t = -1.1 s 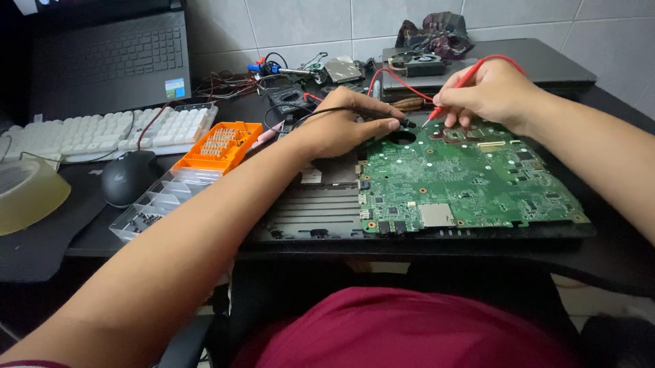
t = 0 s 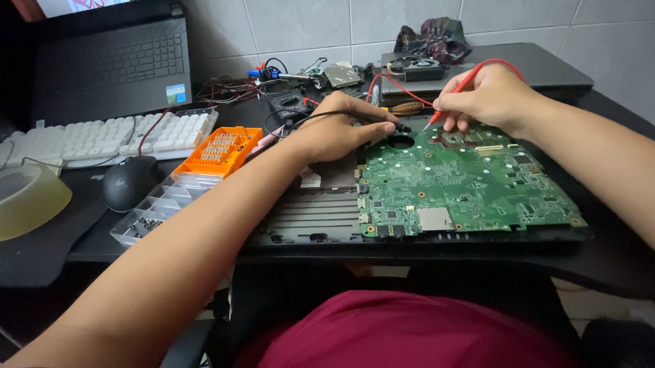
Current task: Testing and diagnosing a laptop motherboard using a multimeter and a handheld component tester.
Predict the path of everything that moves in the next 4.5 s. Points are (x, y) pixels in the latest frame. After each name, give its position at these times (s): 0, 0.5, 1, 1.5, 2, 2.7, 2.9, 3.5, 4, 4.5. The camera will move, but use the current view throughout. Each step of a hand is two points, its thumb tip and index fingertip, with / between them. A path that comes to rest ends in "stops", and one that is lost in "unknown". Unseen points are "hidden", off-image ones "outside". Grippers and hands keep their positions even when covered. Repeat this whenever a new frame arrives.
red multimeter probe: (453, 94) (453, 95) (454, 95) (457, 94) (454, 95) (458, 92) (458, 94) (458, 92) (427, 98) (410, 118)
black multimeter probe: (377, 121) (376, 121) (376, 121) (375, 121) (374, 121) (375, 120) (374, 121) (369, 109) (352, 126) (357, 123)
left hand: (394, 127)/(399, 123) (393, 127)/(398, 123) (392, 127)/(398, 124) (390, 127)/(396, 123) (390, 128)/(397, 123) (391, 125)/(396, 123) (390, 126)/(396, 124) (381, 101)/(374, 124) (382, 96)/(345, 137) (375, 89)/(366, 128)
right hand: (437, 105)/(442, 116) (438, 106)/(443, 116) (438, 105)/(444, 115) (440, 106)/(447, 114) (436, 108)/(444, 118) (438, 105)/(445, 115) (440, 105)/(446, 115) (439, 104)/(448, 113) (410, 108)/(413, 121) (397, 136)/(395, 137)

